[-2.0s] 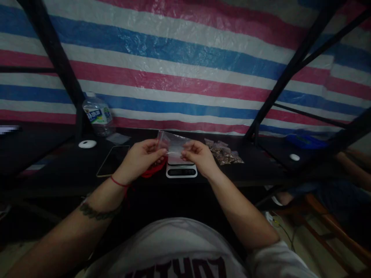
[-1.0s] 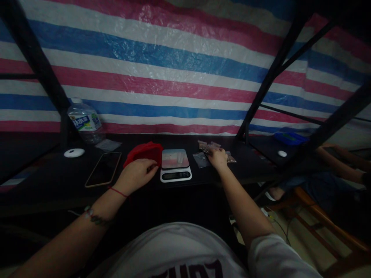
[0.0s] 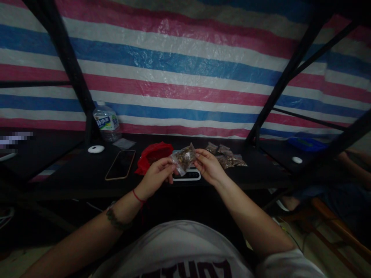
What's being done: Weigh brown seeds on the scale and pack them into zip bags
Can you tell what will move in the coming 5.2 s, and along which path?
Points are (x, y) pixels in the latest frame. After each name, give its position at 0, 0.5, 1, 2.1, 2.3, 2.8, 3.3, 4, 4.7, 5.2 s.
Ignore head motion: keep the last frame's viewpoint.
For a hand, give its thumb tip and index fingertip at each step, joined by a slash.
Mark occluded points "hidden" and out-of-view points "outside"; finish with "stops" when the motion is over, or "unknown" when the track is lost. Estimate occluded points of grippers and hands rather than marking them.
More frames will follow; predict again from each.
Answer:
small clear zip bag for seeds: (184, 158) (183, 173) (181, 178) (169, 163) (173, 160) (147, 144) (159, 156) (165, 147) (172, 138) (207, 140)
left hand: (177, 166)/(176, 169) (182, 171)/(178, 176) (180, 175)/(176, 181) (156, 149)/(153, 156) (166, 163)/(166, 147) (152, 137)/(151, 137) (162, 163)/(157, 156) unknown
right hand: (195, 155)/(195, 152) (175, 182)/(181, 177) (182, 172)/(189, 180) (178, 169)/(179, 164) (179, 168)/(179, 165) (197, 163)/(195, 161) (208, 164)/(205, 164) (208, 165)/(205, 165) (210, 162)/(208, 160) (211, 140)/(213, 140)

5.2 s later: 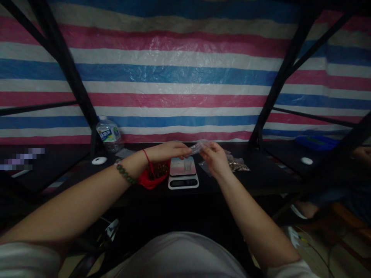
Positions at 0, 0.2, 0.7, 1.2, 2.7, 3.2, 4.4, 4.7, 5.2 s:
small clear zip bag for seeds: (198, 148) (214, 151) (208, 168) stops
small clear zip bag for seeds: (212, 153) (212, 153) (212, 153) (211, 152) (210, 154) (209, 145) (186, 163) (181, 171) (180, 181)
left hand: (193, 152)/(190, 158) (173, 174)/(164, 175) (165, 181)/(158, 179) (164, 182)/(159, 186) (168, 164)/(169, 165) (161, 165)/(157, 166) (179, 171)/(178, 176) (176, 174)/(174, 178) (181, 180)/(177, 185)
right hand: (201, 147)/(205, 146) (215, 147)/(218, 145) (218, 158)/(217, 156) (215, 154)/(214, 152) (209, 155)/(208, 153) (208, 143)/(207, 143) (192, 153)/(192, 153) (183, 161)/(186, 158) (173, 186)/(177, 187)

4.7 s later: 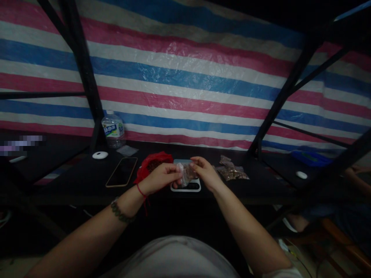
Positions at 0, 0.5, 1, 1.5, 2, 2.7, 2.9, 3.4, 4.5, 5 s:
small clear zip bag for seeds: (186, 173) (185, 184) (185, 175) (187, 182) (189, 190) (186, 179) (182, 167) (157, 166) (157, 167) (157, 160)
left hand: (184, 176)/(180, 180) (188, 183)/(183, 187) (181, 178)/(179, 183) (185, 183)/(182, 189) (189, 188)/(188, 174) (184, 189)/(187, 177) (176, 175)/(178, 168) (156, 169)/(153, 167) (154, 164)/(158, 159) (154, 155)/(159, 148)
right hand: (191, 163)/(192, 161) (180, 187)/(183, 188) (191, 175)/(197, 180) (189, 182)/(185, 185) (194, 187)/(187, 193) (192, 183)/(192, 178) (198, 169)/(193, 167) (199, 169)/(195, 164) (199, 171)/(196, 168) (199, 172)/(195, 169)

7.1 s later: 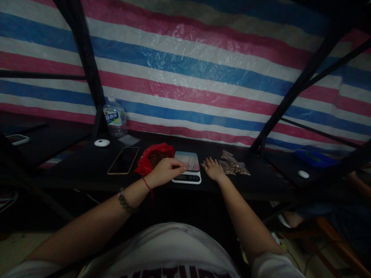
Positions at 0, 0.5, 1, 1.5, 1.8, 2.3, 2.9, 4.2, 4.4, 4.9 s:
small clear zip bag for seeds: (231, 162) (230, 160) (219, 148) (188, 166) (185, 160) (186, 175) (185, 176) (185, 175) (183, 160) (159, 147)
left hand: (187, 169)/(185, 174) (184, 167)/(183, 171) (182, 161)/(181, 161) (185, 166)/(180, 171) (180, 160)/(173, 164) (189, 175)/(183, 181) (183, 175)/(180, 179) (180, 183)/(182, 175) (175, 169)/(177, 160) (157, 153)/(156, 145)
right hand: (202, 164)/(206, 159) (221, 157)/(228, 152) (219, 148)/(218, 145) (192, 155)/(192, 158) (198, 151)/(196, 154) (176, 184)/(183, 182) (186, 175)/(190, 184) (194, 179)/(188, 169) (199, 166)/(195, 159) (203, 158)/(201, 158)

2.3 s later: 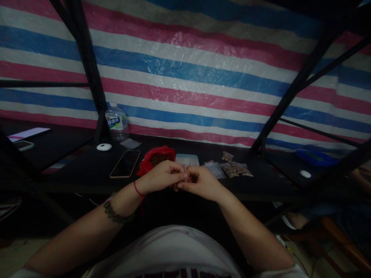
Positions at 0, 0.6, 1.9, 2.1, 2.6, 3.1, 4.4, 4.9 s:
small clear zip bag for seeds: (187, 177) (186, 178) (186, 177) (183, 162) (160, 150) (165, 156) (158, 156) (159, 160)
left hand: (190, 176)/(184, 182) (184, 177)/(181, 181) (181, 185)/(183, 176) (176, 171)/(178, 162) (159, 156)/(157, 148) (161, 160)/(162, 152) (153, 155)/(159, 145) (155, 155)/(165, 147)
right hand: (178, 186)/(184, 184) (187, 177)/(191, 185) (195, 180)/(189, 171) (199, 167)/(195, 161) (203, 159)/(201, 159) (203, 159)/(201, 159) (173, 167)/(170, 166) (190, 167)/(186, 168)

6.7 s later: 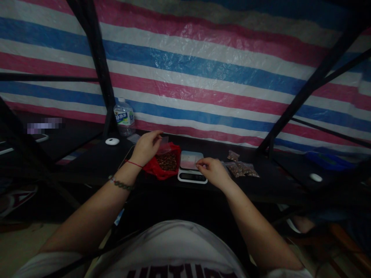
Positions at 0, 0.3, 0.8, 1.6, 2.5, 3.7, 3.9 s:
small clear zip bag for seeds: (162, 146) (177, 147) (191, 161) (222, 151) (217, 167) hidden hidden
small clear zip bag for seeds: (236, 169) (236, 169) (236, 169) (236, 169) (236, 169) (199, 170) (197, 169)
left hand: (160, 140)/(163, 133) (172, 142)/(171, 133) (186, 157)/(185, 159) (188, 158)/(189, 154) (184, 157)/(183, 157) (194, 172)/(191, 177) (192, 173)/(189, 176)
right hand: (198, 166)/(196, 167) (193, 167)/(196, 151) (198, 164)/(197, 167) (230, 148)/(227, 145) (207, 165)/(210, 159) (197, 179)/(193, 160) (196, 178)/(191, 159)

